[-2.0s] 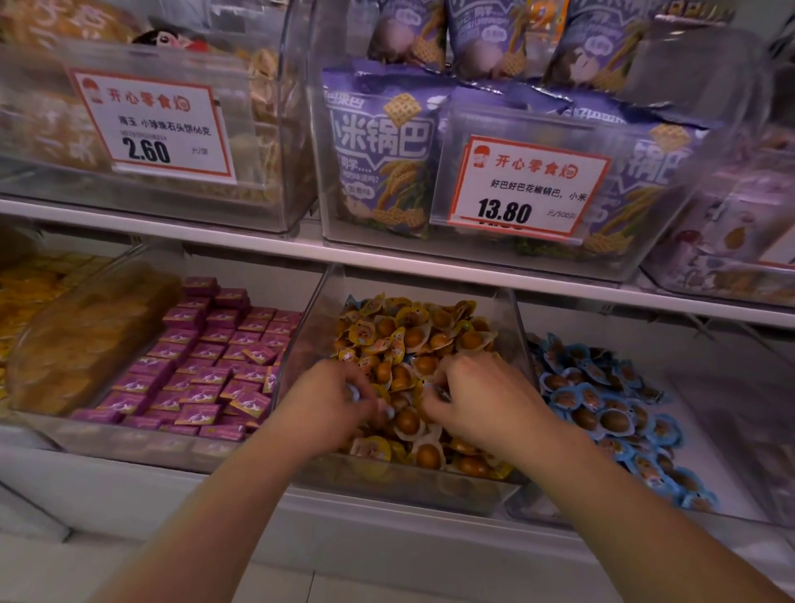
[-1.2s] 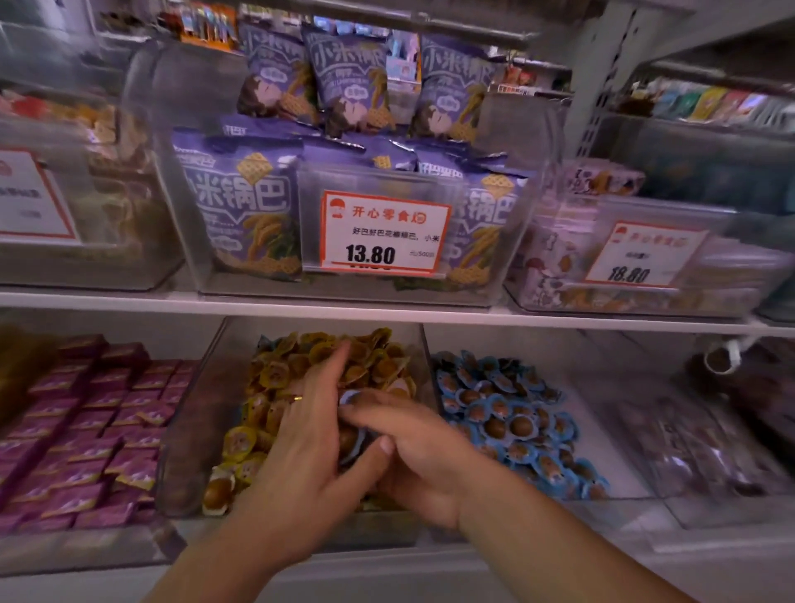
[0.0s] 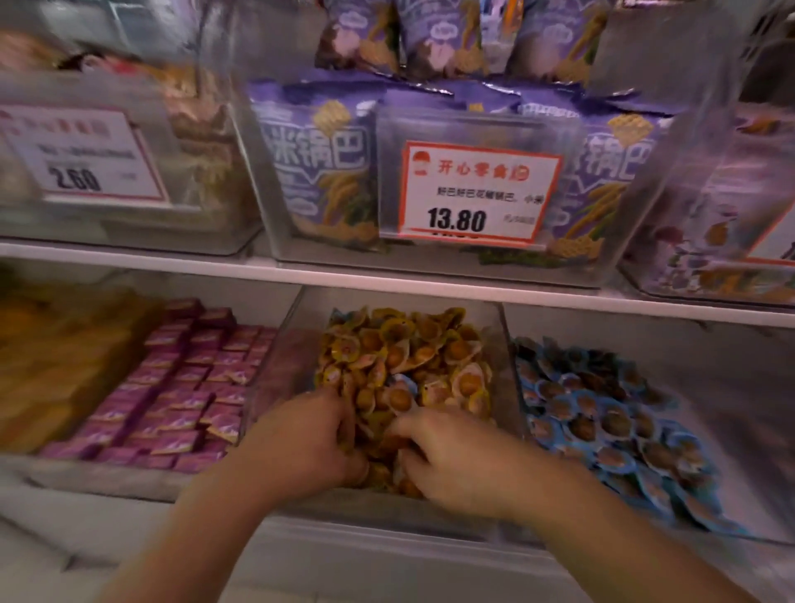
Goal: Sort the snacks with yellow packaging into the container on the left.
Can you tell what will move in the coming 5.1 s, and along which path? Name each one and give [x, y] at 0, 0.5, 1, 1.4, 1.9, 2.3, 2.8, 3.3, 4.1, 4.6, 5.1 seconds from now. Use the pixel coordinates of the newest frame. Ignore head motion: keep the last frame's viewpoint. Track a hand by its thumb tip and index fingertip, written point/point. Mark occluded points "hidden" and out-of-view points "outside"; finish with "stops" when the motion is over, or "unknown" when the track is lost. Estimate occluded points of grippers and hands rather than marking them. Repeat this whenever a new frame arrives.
blue-wrapped egg-shaped snack: [400, 397] [390, 379] [379, 360] hidden hidden hidden hidden hidden hidden hidden [349, 360]
blue-wrapped egg-shaped snack: hidden hidden hidden hidden hidden hidden [350, 455] [385, 375] [335, 389] [335, 391] [370, 380]
left hand: [360, 465]/[341, 441] [353, 441]/[373, 433] [375, 412]/[385, 352] [353, 399]/[366, 399] [361, 404]/[371, 411] [355, 393]/[368, 395] [342, 382]/[355, 382] [358, 396]/[368, 401] [341, 361]/[351, 369] [342, 364]/[351, 373] [391, 369]/[365, 311]
right hand: [397, 447]/[393, 457] [417, 466]/[419, 428] [357, 374]/[364, 382] [388, 456]/[435, 483] [360, 475]/[349, 515] [342, 468]/[367, 482] [347, 458]/[352, 441] [379, 376]/[390, 378] [378, 482]/[390, 463] [387, 470]/[391, 454] [389, 381]/[340, 376]

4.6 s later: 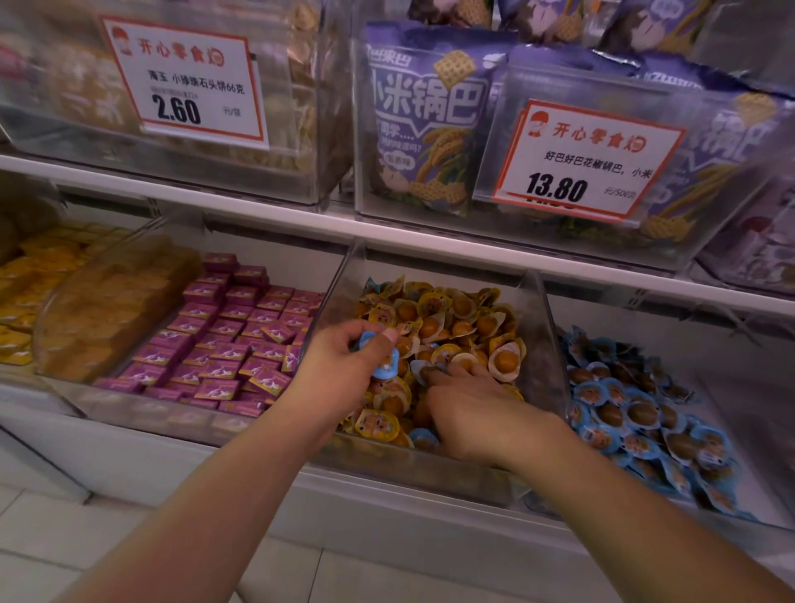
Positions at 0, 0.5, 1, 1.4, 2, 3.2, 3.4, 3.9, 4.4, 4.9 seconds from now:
blue-wrapped egg-shaped snack: hidden [411, 322] [630, 333] hidden hidden hidden hidden hidden hidden hidden
blue-wrapped egg-shaped snack: [380, 354] [429, 343] [599, 354] hidden hidden hidden hidden hidden hidden hidden
blue-wrapped egg-shaped snack: [425, 439] [425, 439] [425, 439] [443, 422] [468, 375] [577, 373] [587, 376] [578, 381] [578, 381] [568, 383]
left hand: [389, 329]/[396, 338] [450, 335]/[430, 276] [487, 355]/[493, 317] [470, 440]/[472, 411] [468, 373]/[466, 370] [613, 358]/[610, 333] [539, 443]/[525, 409] [443, 399]/[426, 393] [488, 467]/[498, 384] [478, 432]/[488, 410]
right hand: [419, 435]/[422, 421] [445, 346]/[394, 338] [590, 333]/[588, 317] [572, 366]/[563, 373] [468, 406]/[461, 345] [607, 347]/[580, 345] [605, 353]/[589, 349] [585, 359]/[573, 353] [587, 362]/[572, 353] [570, 364]/[565, 356]

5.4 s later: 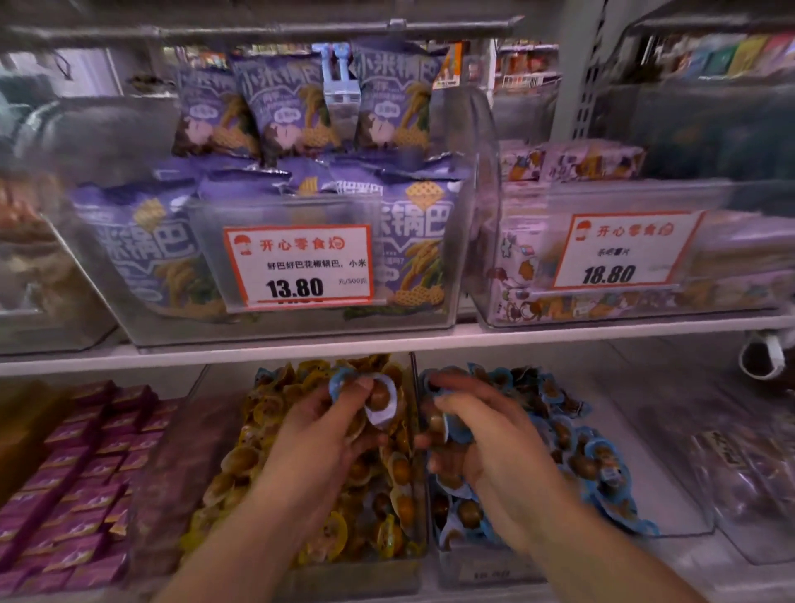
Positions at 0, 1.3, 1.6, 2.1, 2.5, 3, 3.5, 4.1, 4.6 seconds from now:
blue-wrapped egg-shaped snack: [450, 420] [514, 426] hidden hidden hidden hidden hidden hidden hidden
left hand: [366, 382]/[384, 381] [331, 437]/[339, 406] [368, 471]/[375, 447] [417, 543]/[403, 468] [410, 533]/[393, 507] [422, 544]/[410, 529] [411, 589]/[410, 516] [414, 541]/[410, 534] [399, 562]/[402, 547]
right hand: [436, 392]/[422, 387] [473, 436]/[481, 433] [435, 422]/[428, 422] [428, 424]/[417, 421] [430, 424]/[418, 418] [427, 426]/[415, 416] stops

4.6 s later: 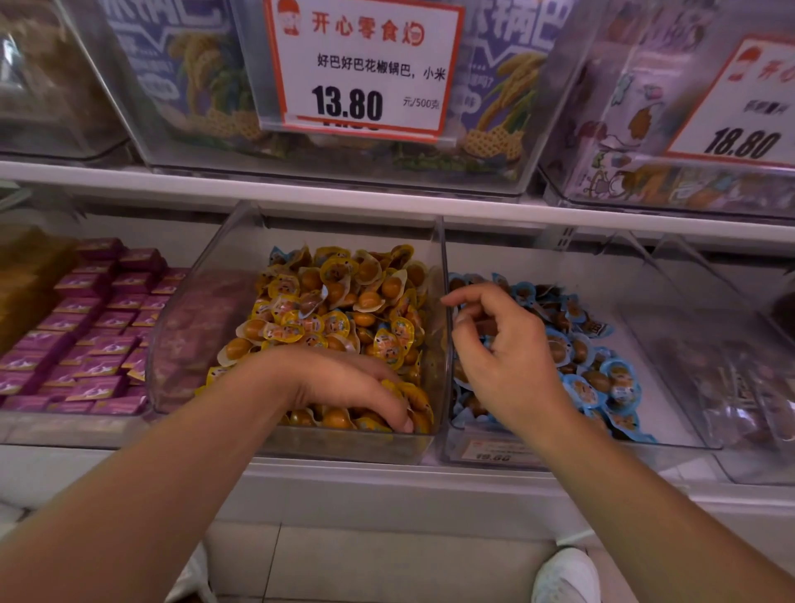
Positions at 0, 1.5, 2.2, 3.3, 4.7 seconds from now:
blue-wrapped egg-shaped snack: hidden [343, 278] [276, 298] [287, 308] hidden
blue-wrapped egg-shaped snack: hidden hidden [320, 374] [346, 329] hidden
left hand: [412, 434]/[412, 424] [337, 271]/[358, 272] [298, 289]/[322, 298] [281, 288]/[303, 279] [351, 365]/[363, 356]
right hand: [459, 314]/[442, 300] [319, 288]/[323, 274] [324, 315]/[307, 305] [331, 328]/[326, 314] [516, 285]/[496, 271]

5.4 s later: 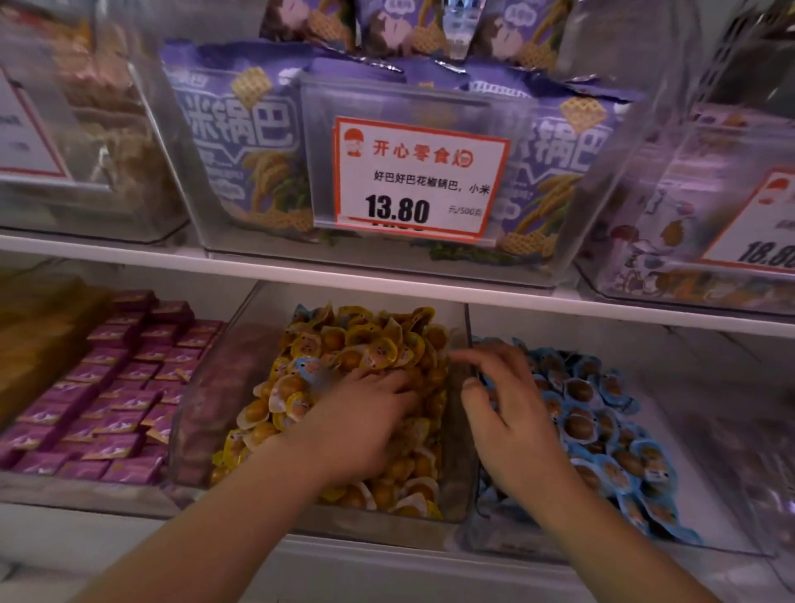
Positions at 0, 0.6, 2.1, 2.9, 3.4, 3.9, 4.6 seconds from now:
handful of blue-wrapped snacks: hidden hidden [389, 390] [302, 393] [320, 384] [442, 384] hidden
blue-wrapped egg-shaped snack: hidden hidden hidden [328, 378] [339, 357] [562, 348] hidden
left hand: [412, 437]/[425, 402] [429, 426]/[416, 389] [408, 389]/[414, 370] [293, 348]/[323, 343] [337, 380]/[338, 319] [487, 367]/[477, 338] [440, 359]/[459, 346]
right hand: [467, 379]/[446, 355] [468, 375]/[444, 350] [460, 372]/[445, 349] [362, 374]/[343, 372] [341, 357]/[321, 351] [554, 355]/[544, 350] [598, 384]/[573, 378]

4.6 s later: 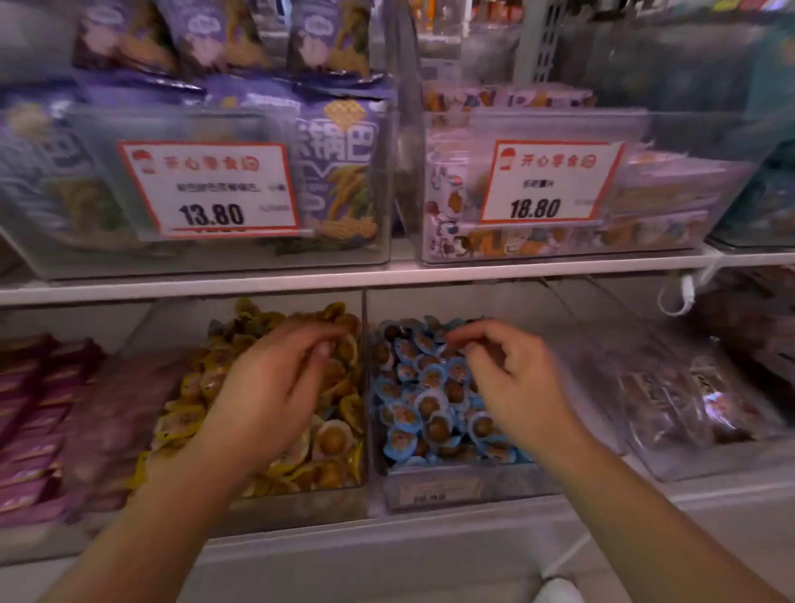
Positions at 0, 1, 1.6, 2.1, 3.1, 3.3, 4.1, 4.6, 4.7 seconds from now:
blue-wrapped egg-shaped snack: hidden hidden hidden hidden hidden hidden [39, 399] [3, 407] [2, 410]
left hand: [326, 346]/[347, 331] [221, 404]/[249, 379] [288, 423]/[303, 395] [351, 367]/[330, 351] [344, 386]/[333, 356] [339, 389]/[335, 370] [44, 382]/[54, 371] [4, 393]/[25, 376] [3, 394]/[27, 375]
right hand: [470, 342]/[446, 341] [247, 421]/[244, 391] [320, 334]/[291, 335] [327, 347]/[323, 338] [378, 345]/[369, 346] [376, 347]/[367, 347] [193, 346]/[190, 343] [170, 361]/[222, 347] [169, 363]/[226, 351]

